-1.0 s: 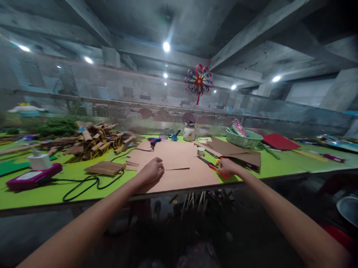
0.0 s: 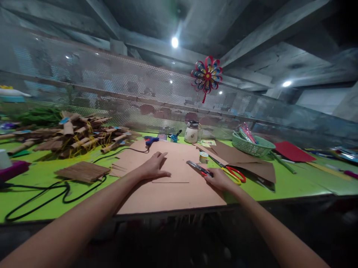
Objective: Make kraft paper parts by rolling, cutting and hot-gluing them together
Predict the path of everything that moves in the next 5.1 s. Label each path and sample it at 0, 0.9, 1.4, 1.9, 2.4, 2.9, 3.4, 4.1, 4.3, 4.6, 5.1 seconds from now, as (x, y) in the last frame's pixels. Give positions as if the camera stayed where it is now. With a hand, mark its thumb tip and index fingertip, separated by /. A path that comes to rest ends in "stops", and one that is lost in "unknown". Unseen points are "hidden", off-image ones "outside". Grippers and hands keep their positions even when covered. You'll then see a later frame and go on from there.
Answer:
red and black utility knife: (201, 170) (212, 173) (201, 172) (188, 187) (188, 206) (185, 219) (202, 183) (207, 179) stops
folded kraft paper sheet: (172, 170) (175, 173) (162, 187) (158, 194) (154, 207) (149, 215) (150, 210) (176, 210) (175, 209) (175, 207) (178, 209)
small kraft paper square: hidden hidden hidden hidden (131, 215) (122, 215) (120, 207) (152, 208) (151, 206) (151, 204) (154, 204)
left hand: (169, 174)/(168, 153) (154, 185)/(156, 188) (140, 192)/(142, 197) (141, 171)/(136, 169) (123, 185)/(125, 179) (143, 226)/(149, 221) (141, 229)/(143, 235) (160, 221)/(165, 216) (156, 218)/(165, 219) (155, 215)/(165, 220) (156, 216)/(165, 228)
right hand: (207, 177)/(207, 179) (215, 179)/(214, 179) (204, 180)/(202, 178) (190, 192)/(193, 191) (197, 215)/(194, 205) (199, 231)/(191, 217) (205, 191)/(202, 184) (194, 192)/(185, 185) (194, 190)/(185, 186) (193, 189)/(190, 195) (205, 191)/(200, 199)

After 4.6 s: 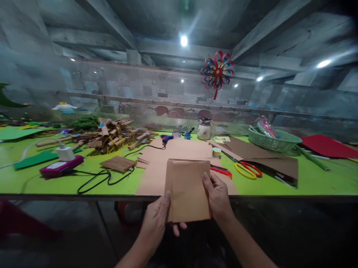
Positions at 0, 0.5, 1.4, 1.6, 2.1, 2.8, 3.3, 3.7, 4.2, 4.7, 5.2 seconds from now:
folded kraft paper sheet: (190, 191) (192, 193) (229, 213) (259, 215) (263, 210) (221, 192) (182, 185) (182, 189) (178, 190) (178, 192) (184, 206)
small kraft paper square: (169, 188) (172, 188) (179, 188) (168, 171) (198, 136) (197, 145) stops
left hand: (173, 194)/(181, 200) (174, 194)/(181, 206) (164, 186)/(160, 199) (158, 173)/(156, 181) (189, 128)/(187, 135) (200, 182)/(206, 178) (173, 172)/(180, 170) (170, 179)/(180, 174) (157, 173)/(173, 170) (168, 180)/(169, 171) (169, 185)/(176, 179)
right hand: (204, 176)/(202, 182) (215, 178)/(211, 186) (244, 167)/(243, 172) (266, 166)/(261, 174) (286, 167)/(278, 174) (254, 165)/(253, 171) (195, 165)/(198, 170) (193, 166)/(196, 171) (191, 167)/(193, 173) (191, 170)/(194, 177) (188, 183)/(188, 184)

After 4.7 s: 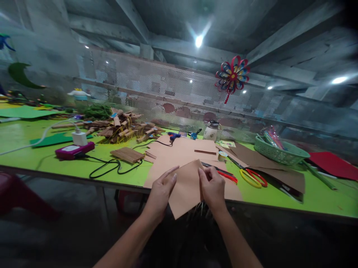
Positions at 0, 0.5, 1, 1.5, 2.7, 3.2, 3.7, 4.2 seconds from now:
folded kraft paper sheet: (185, 189) (191, 203) (191, 207) (192, 209) (182, 169) stops
left hand: (179, 176)/(178, 167) (180, 181)/(185, 176) (182, 183)/(188, 183) (183, 184)/(187, 188) (180, 161)/(172, 164) (184, 179)/(183, 180) (184, 185)/(185, 181) (184, 184)/(184, 181)
right hand: (200, 170)/(203, 176) (199, 181)/(198, 183) (200, 183)/(206, 191) (200, 184)/(207, 191) (180, 161)/(183, 164) (179, 162)/(181, 165) stops

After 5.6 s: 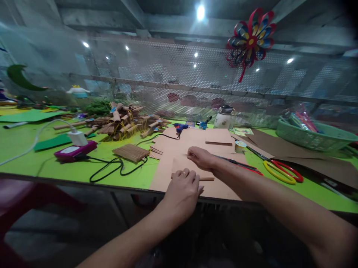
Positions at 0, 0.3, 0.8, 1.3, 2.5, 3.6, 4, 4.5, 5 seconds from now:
folded kraft paper sheet: (191, 168) (191, 168) (190, 168) (191, 167) (192, 165) (197, 170) (199, 167) (192, 167) (193, 166)
left hand: (202, 188)/(198, 182) (206, 193)/(198, 184) (206, 195)/(200, 181) (205, 196)/(198, 176) (205, 196)/(196, 185) (190, 187)/(191, 186) (186, 183)/(186, 187) (172, 185)/(175, 183) (175, 182)/(174, 184)
right hand: (188, 157)/(189, 158) (188, 157)/(190, 158) (188, 156)/(190, 158) (189, 154)/(190, 157) (191, 152)/(190, 151) (208, 188)/(198, 180) (219, 187)/(209, 181) (218, 186)/(210, 183) (219, 186)/(209, 180)

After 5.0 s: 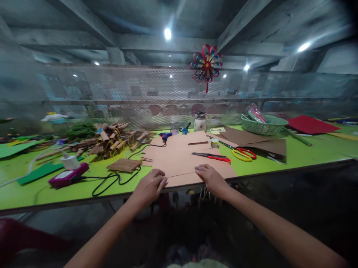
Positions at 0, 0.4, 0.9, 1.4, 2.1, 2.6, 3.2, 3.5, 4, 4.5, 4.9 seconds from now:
red and black utility knife: (213, 156) (208, 155) (209, 153) (210, 158) (213, 164) (210, 168) (210, 168) (212, 167) (210, 171) (203, 175) (197, 175)
left hand: (167, 178)/(167, 181) (184, 161)/(180, 160) (184, 162)/(181, 159) (184, 161)/(179, 161) (184, 161)/(186, 157) (184, 165)/(186, 160) (184, 165)/(185, 161) (186, 168)/(183, 167) (183, 166)/(182, 165) stops
right hand: (201, 175)/(194, 172) (208, 161)/(205, 158) (212, 156)/(210, 154) (216, 161)/(212, 159) (214, 169)/(208, 168) (212, 173)/(205, 170) (211, 172)/(205, 170) (215, 171)/(209, 169) (215, 175)/(208, 173) (207, 178)/(201, 175) (199, 179)/(193, 177)

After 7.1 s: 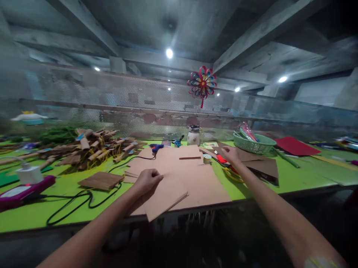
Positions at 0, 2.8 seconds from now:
folded kraft paper sheet: (165, 194) (159, 154)
large kraft paper sheet: (190, 183) (179, 175)
left hand: (163, 177)/(159, 181) (153, 154)/(152, 155)
right hand: (220, 149)/(220, 149) (192, 155)/(188, 154)

